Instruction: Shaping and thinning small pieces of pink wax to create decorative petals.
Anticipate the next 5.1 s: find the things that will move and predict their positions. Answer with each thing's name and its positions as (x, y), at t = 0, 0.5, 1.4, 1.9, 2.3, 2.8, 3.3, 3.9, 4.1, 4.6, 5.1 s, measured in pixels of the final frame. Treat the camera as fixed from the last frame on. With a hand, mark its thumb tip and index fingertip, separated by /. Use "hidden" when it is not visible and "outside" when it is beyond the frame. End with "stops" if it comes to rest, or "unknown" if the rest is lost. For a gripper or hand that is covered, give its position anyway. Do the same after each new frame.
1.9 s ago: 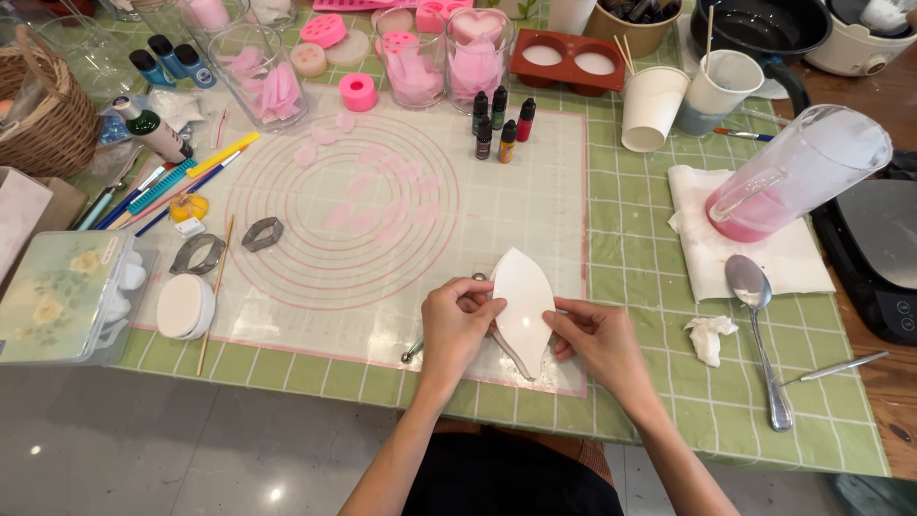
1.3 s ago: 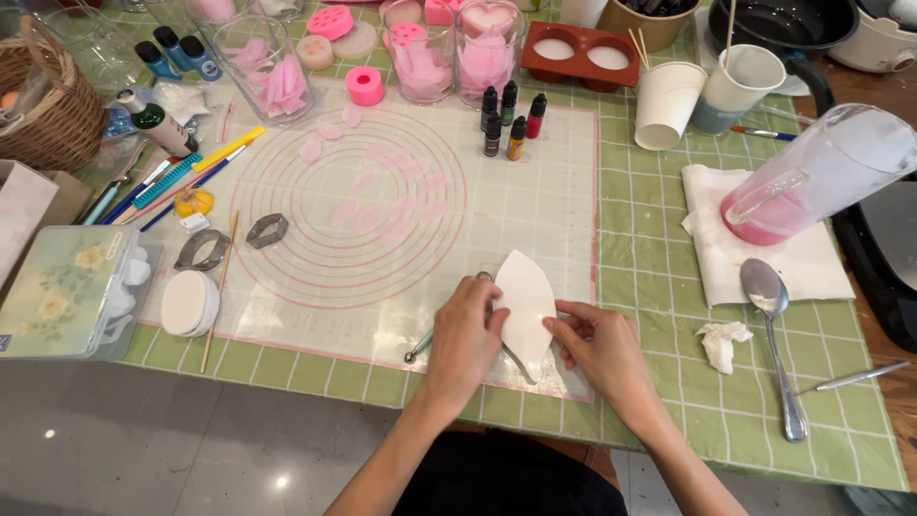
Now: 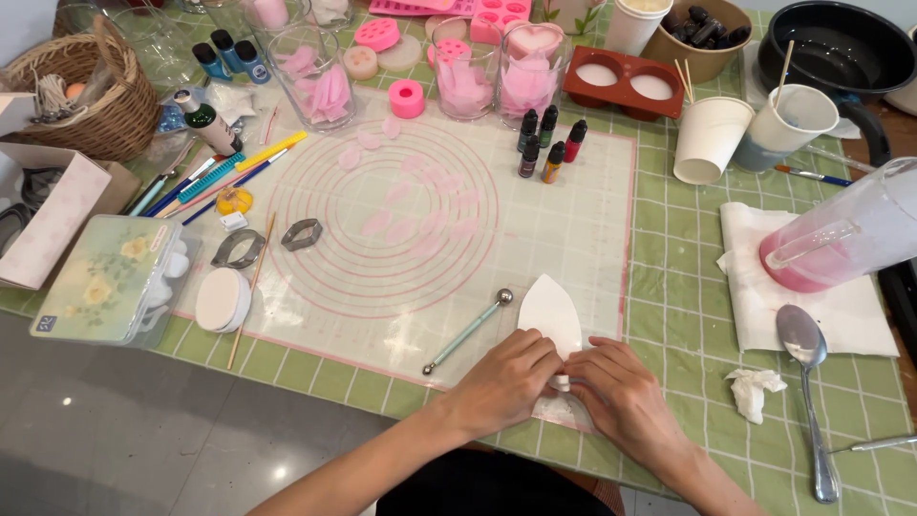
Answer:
white leaf-shaped silicone veiner half: (550, 325) (555, 318) (555, 313) (551, 316) (551, 314) (553, 311) (552, 302) (553, 305) (549, 303) (561, 299) (561, 302)
white leaf-shaped silicone veiner half: hidden hidden hidden (559, 372) (560, 369) (562, 367) (566, 357) (566, 354) (559, 351) (569, 328) hidden
left hand: (549, 394)/(553, 375) (548, 376)/(555, 367) (545, 376)/(555, 358) (533, 359)/(546, 352) (537, 360)/(550, 344) (540, 351)/(545, 345) (541, 344)/(550, 336) (544, 354)/(551, 339) (532, 339)/(547, 338) (548, 341)/(553, 332) (534, 332)/(543, 331)
right hand: (574, 389)/(569, 372) (579, 381)/(571, 363) (579, 370)/(574, 349) (582, 379)/(573, 340) (584, 363)/(571, 339) (587, 366)/(568, 334) (596, 357)/(572, 330) (593, 355)/(570, 327) (580, 353)/(577, 329) (573, 336)/(583, 323) (570, 326)/(571, 315)

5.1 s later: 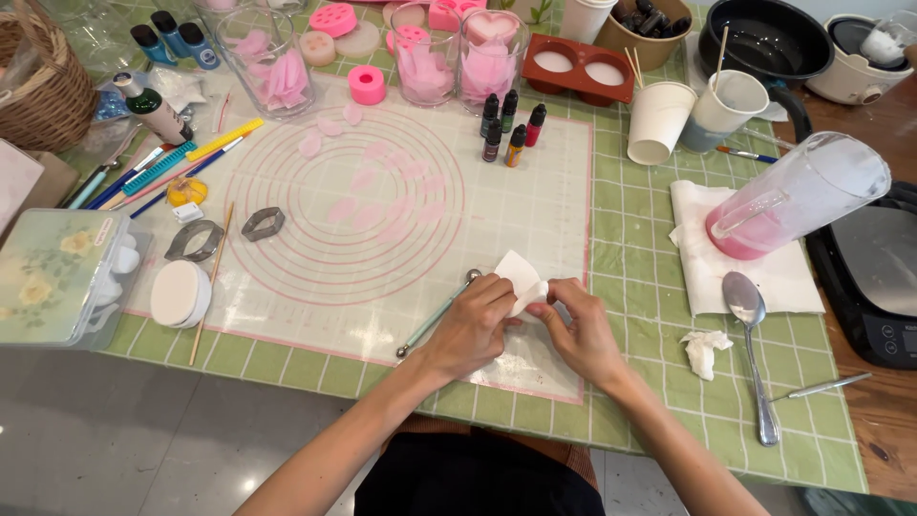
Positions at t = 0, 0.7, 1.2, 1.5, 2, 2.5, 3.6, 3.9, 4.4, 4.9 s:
white leaf-shaped silicone veiner half: (523, 282) (525, 285) (521, 315) (547, 250) (537, 242) stops
white leaf-shaped silicone veiner half: hidden hidden (508, 366) (515, 312) (530, 320) (505, 293) (502, 300) stops
teal metal ball-tipped modelling tool: (436, 315) (436, 315) (436, 315) (436, 315) (436, 315) (436, 315) (436, 315) (436, 315) (506, 335) (518, 329)
thin pink wax petal: hidden hidden hidden (520, 333) (514, 323) (507, 314) (520, 306) (552, 316) (554, 314) (559, 320)
left hand: (499, 316)/(508, 314) (502, 310)/(512, 306) (488, 351)/(495, 329) (518, 258)/(529, 256) (540, 300)/(538, 295) (506, 338)/(501, 326) (530, 329)/(529, 321) (477, 315)/(471, 300) (497, 335)/(480, 333) (518, 332)/(505, 342)
right hand: (533, 308)/(534, 297) (533, 310)/(540, 293) (545, 359)/(535, 350) (541, 365)/(541, 341) (540, 357)/(532, 337) (515, 355)/(513, 339) (578, 270)/(506, 249) (597, 267)/(532, 243) (597, 265)/(533, 248) (607, 272)/(555, 261)

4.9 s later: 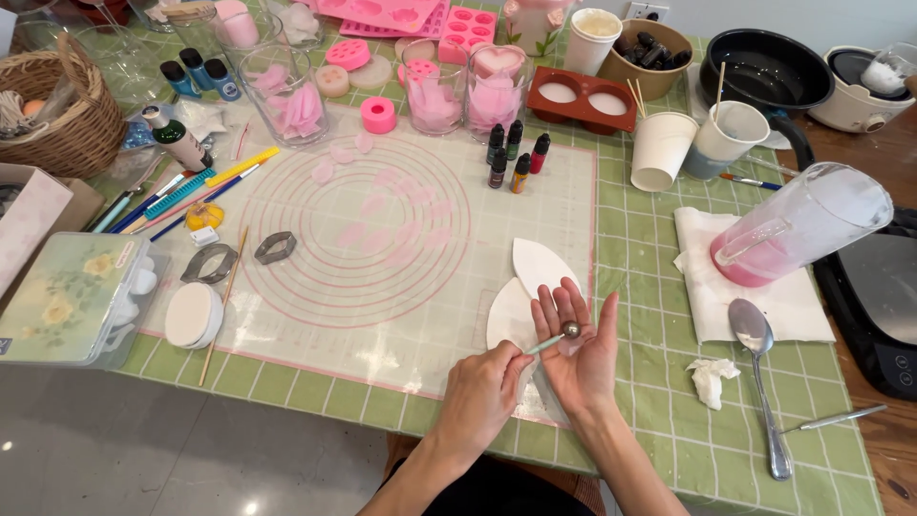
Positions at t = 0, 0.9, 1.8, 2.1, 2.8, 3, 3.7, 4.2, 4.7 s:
teal metal ball-tipped modelling tool: (530, 351) (532, 343) (540, 347) (565, 385) (556, 370) (555, 372) (528, 357) (535, 364) (451, 334)
thin pink wax petal: (570, 343) (572, 354) (579, 355) (582, 352) (584, 343) (587, 350) (569, 342) stops
left hand: (530, 355)/(517, 364) (527, 349)/(523, 354) (530, 360)/(523, 368) (548, 410)/(549, 396) (541, 384)/(543, 392) (541, 384)/(536, 376) (523, 368)/(519, 367) (528, 375)/(521, 375) (448, 345)/(442, 337)
right hand: (618, 296)/(566, 284) (603, 297)/(556, 271) (645, 298)/(566, 278) (641, 304)/(570, 279) (632, 300)/(579, 277) (623, 297)/(571, 275) (592, 298)/(549, 278) (588, 294)/(550, 286) (594, 285)/(535, 279)

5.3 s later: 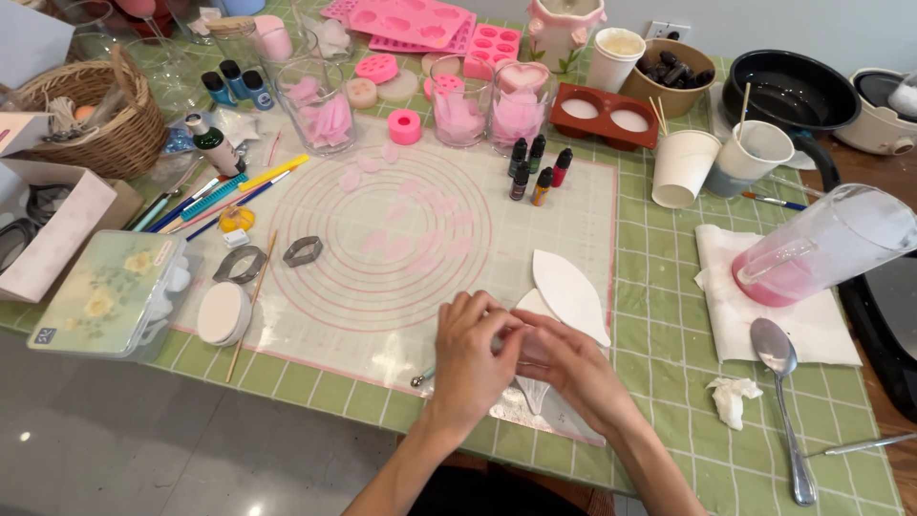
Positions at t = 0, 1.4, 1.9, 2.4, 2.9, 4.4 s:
thin pink wax petal: (527, 344) (532, 341) (539, 329) (547, 335) (483, 290) (354, 201)
left hand: (529, 332)/(521, 330) (523, 336)/(525, 333) (523, 323)/(531, 313) (537, 329)/(531, 331) (477, 285)/(472, 292) (429, 253)/(435, 247)
right hand: (543, 329)/(512, 315) (541, 348)/(522, 345) (551, 341)/(541, 326) (558, 338)/(555, 320) (549, 335)/(545, 311) (579, 371)/(566, 364)

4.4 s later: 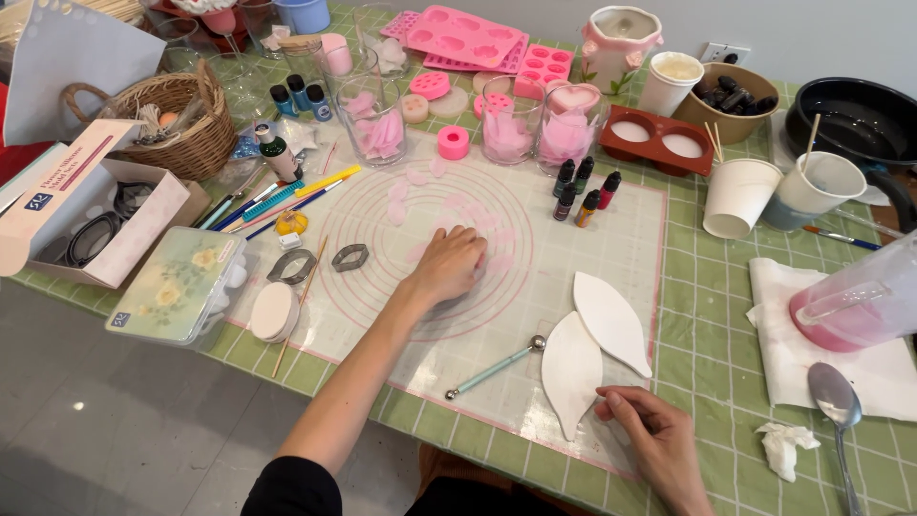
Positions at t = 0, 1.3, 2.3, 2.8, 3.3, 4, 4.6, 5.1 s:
white leaf-shaped silicone veiner half: (612, 322) (641, 324) (596, 345) (583, 375) (583, 373) stops
left hand: (469, 269)/(475, 264) (578, 383)/(577, 367) (576, 388)/(580, 375) (520, 343)/(524, 334) (558, 378)/(555, 358) (572, 450)/(568, 433) (573, 440)/(577, 412) (562, 410)/(576, 410)
right hand: (615, 402)/(602, 394) (666, 359)/(665, 341) (608, 399)/(613, 381) (570, 445)/(580, 421) (570, 446)/(581, 416) (610, 440)/(598, 413) (591, 429)/(594, 414) (586, 431)/(590, 410)

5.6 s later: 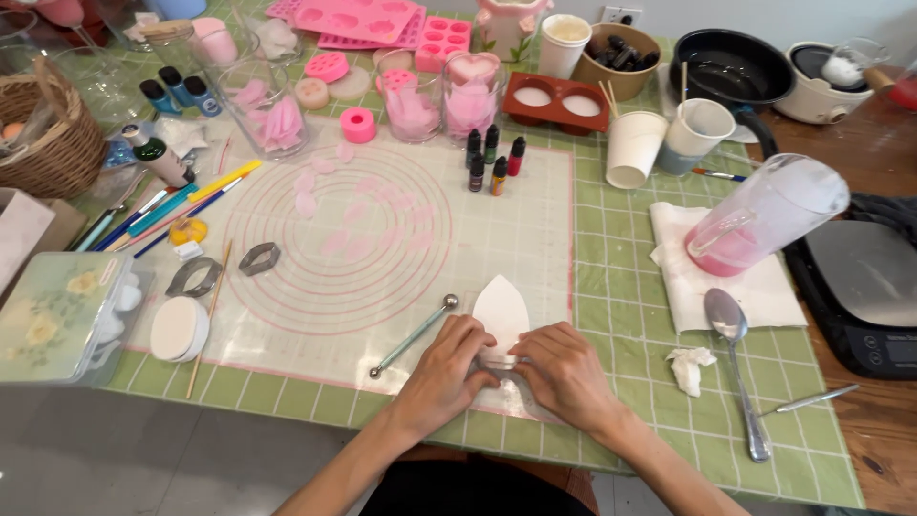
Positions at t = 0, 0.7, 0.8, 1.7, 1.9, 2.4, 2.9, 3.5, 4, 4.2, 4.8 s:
white leaf-shaped silicone veiner half: (497, 365) (488, 353) (486, 351) (486, 353) (483, 351) (481, 353) (487, 350) (480, 345) (474, 338) (471, 334) (461, 351)
left hand: (494, 385)/(493, 351) (489, 371)/(488, 352) (493, 378)/(490, 344) (486, 363)/(489, 347) (482, 349)/(489, 347) (497, 367)/(495, 335) (489, 349)/(498, 345) (487, 351)/(496, 341) (499, 351)/(494, 342) (494, 348)/(494, 338) (480, 342)/(489, 335)
right hand: (521, 367)/(518, 352) (526, 365)/(514, 346) (528, 361)/(515, 344) (526, 361)/(513, 343) (522, 372)/(513, 334) (529, 358)/(519, 337) (531, 355)/(517, 338) (531, 360)/(515, 329) (526, 351)/(514, 334) (528, 350)/(509, 331) (525, 349)/(509, 324)

